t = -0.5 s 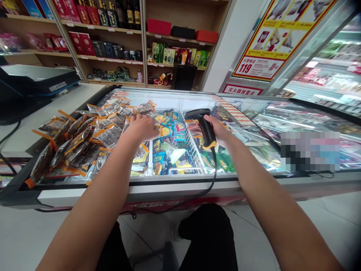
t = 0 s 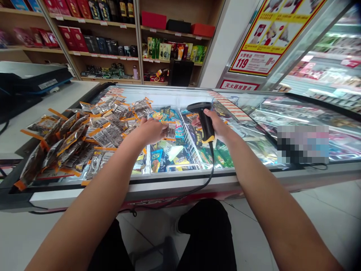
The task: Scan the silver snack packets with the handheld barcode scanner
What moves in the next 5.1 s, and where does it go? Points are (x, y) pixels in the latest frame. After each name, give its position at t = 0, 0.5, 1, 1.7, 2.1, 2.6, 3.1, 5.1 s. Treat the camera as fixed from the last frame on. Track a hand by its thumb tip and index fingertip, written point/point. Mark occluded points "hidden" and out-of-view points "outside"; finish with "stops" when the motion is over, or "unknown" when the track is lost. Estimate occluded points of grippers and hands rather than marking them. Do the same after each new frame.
black and yellow barcode scanner: (204, 117) (206, 125) (202, 120) (200, 119) (201, 127) (201, 128) (203, 127) (199, 122)
silver snack packet with orange edges: (168, 131) (173, 127) (187, 128) hidden hidden hidden hidden hidden
silver snack packet with orange edges: hidden hidden hidden (159, 133) (169, 127) (170, 129) (171, 129) hidden
left hand: (163, 133)/(165, 130) (171, 132)/(166, 132) (178, 136)/(178, 132) (158, 140)/(158, 131) (166, 135)/(168, 119) (166, 134)/(168, 119) (168, 135)/(170, 120) (158, 133)/(169, 128)
right hand: (202, 107)/(198, 120) (199, 115)/(198, 131) (199, 109)/(193, 123) (197, 107)/(190, 119) (196, 117)/(193, 132) (196, 119)/(194, 136) (196, 118)/(196, 136) (196, 108)/(189, 121)

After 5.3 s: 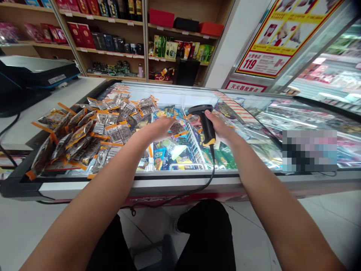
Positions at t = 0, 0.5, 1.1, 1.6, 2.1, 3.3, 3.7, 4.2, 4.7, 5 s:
black and yellow barcode scanner: (206, 120) (212, 126) (209, 124) (204, 121) (205, 127) (209, 128) (214, 126) (214, 126) (199, 124) (200, 121)
silver snack packet with orange edges: (177, 128) (176, 128) (188, 128) hidden hidden hidden hidden hidden hidden hidden
silver snack packet with orange edges: hidden hidden hidden (158, 135) (172, 134) (174, 127) (174, 128) (174, 128) (186, 127) hidden
left hand: (171, 135)/(178, 124) (175, 134)/(175, 127) (180, 135)/(181, 129) (154, 140)/(154, 133) (174, 137)/(170, 123) (175, 136)/(169, 122) (176, 136)/(169, 123) (175, 136)/(168, 123) (166, 129)/(167, 125) (139, 155)/(147, 147)
right hand: (204, 109)/(197, 121) (206, 114)/(203, 132) (208, 109)/(200, 126) (203, 110)/(194, 123) (202, 114)/(196, 130) (204, 115)/(200, 134) (208, 112)/(201, 130) (208, 114)/(202, 132) (199, 110)/(189, 125) (200, 108)/(191, 121)

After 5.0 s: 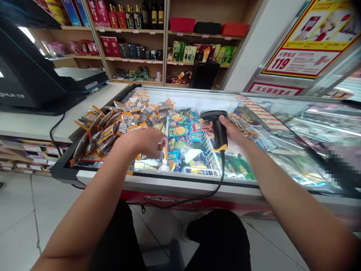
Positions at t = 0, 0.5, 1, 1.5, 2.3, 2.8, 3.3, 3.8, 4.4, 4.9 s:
black and yellow barcode scanner: (218, 126) (207, 119) (204, 124) (202, 126) (203, 122) (201, 129) (201, 128) (205, 127) (203, 125) (203, 119)
silver snack packet with orange edges: (157, 153) (179, 132) (178, 129) (177, 127) hidden hidden hidden hidden hidden hidden
silver snack packet with orange edges: hidden hidden hidden hidden (164, 137) (169, 130) (172, 128) (173, 128) (177, 129) (195, 126)
left hand: (156, 155)/(163, 148) (186, 130)/(177, 129) (179, 132)/(178, 121) (179, 131)/(177, 120) (171, 142)/(162, 136) (173, 138)/(171, 124) (178, 133)/(171, 122) (176, 134)/(171, 121) (179, 135)/(173, 124) (173, 127)/(168, 119)
right hand: (218, 113)/(208, 126) (200, 107)/(200, 119) (201, 109)/(197, 127) (196, 112)/(194, 129) (201, 107)/(199, 124) (195, 115)/(193, 134) (194, 114)/(195, 132) (196, 113)/(196, 132) (198, 110)/(194, 127) (203, 104)/(196, 118)

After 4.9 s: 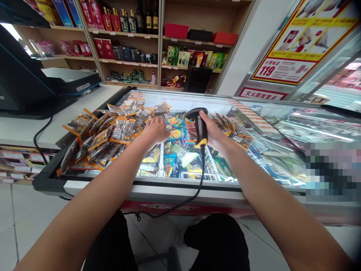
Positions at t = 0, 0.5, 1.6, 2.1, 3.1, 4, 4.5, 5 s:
silver snack packet with orange edges: hidden (175, 125) (179, 131) hidden hidden hidden hidden hidden
silver snack packet with orange edges: hidden hidden hidden hidden (162, 108) (162, 108) (160, 114) (173, 124)
left hand: (169, 131)/(164, 122) (170, 130)/(177, 122) (174, 134)/(180, 131) (165, 128)/(164, 120) (174, 134)/(170, 124) (167, 124)/(164, 115) (171, 127)/(164, 118) (176, 128)/(177, 120)
right hand: (200, 108)/(193, 122) (201, 109)/(197, 125) (196, 112)/(192, 128) (195, 113)/(195, 130) unknown

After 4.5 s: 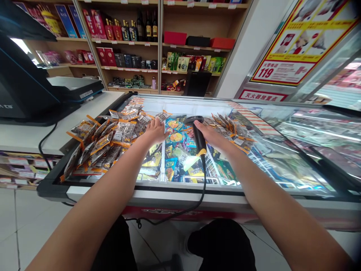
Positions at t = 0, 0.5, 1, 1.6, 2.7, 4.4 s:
silver snack packet with orange edges: (161, 118) (173, 128) (180, 135) (182, 138) hidden hidden
silver snack packet with orange edges: hidden hidden hidden hidden (172, 132) (185, 140)
left hand: (171, 131)/(165, 122) (177, 132)/(178, 124) (181, 137)/(177, 128) (182, 141)/(180, 124) (172, 137)/(174, 129) (185, 144)/(178, 132)

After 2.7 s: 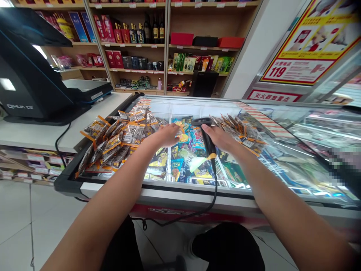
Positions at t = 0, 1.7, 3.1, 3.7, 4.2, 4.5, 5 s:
silver snack packet with orange edges: (179, 132) (192, 140) hidden hidden hidden hidden hidden
silver snack packet with orange edges: hidden hidden (186, 132) (183, 135) (194, 136) hidden hidden
left hand: (179, 137)/(180, 130) (192, 145)/(185, 133) (184, 136)/(185, 127) (180, 139)/(185, 129) (188, 139)/(192, 130) (158, 125)/(152, 120) (173, 139)/(180, 134)
right hand: (201, 123)/(200, 138) (207, 118)/(202, 133) (204, 123)/(208, 138) (207, 122)/(205, 138) (206, 120)/(196, 137) (203, 124)/(198, 136) (201, 123)/(198, 139)

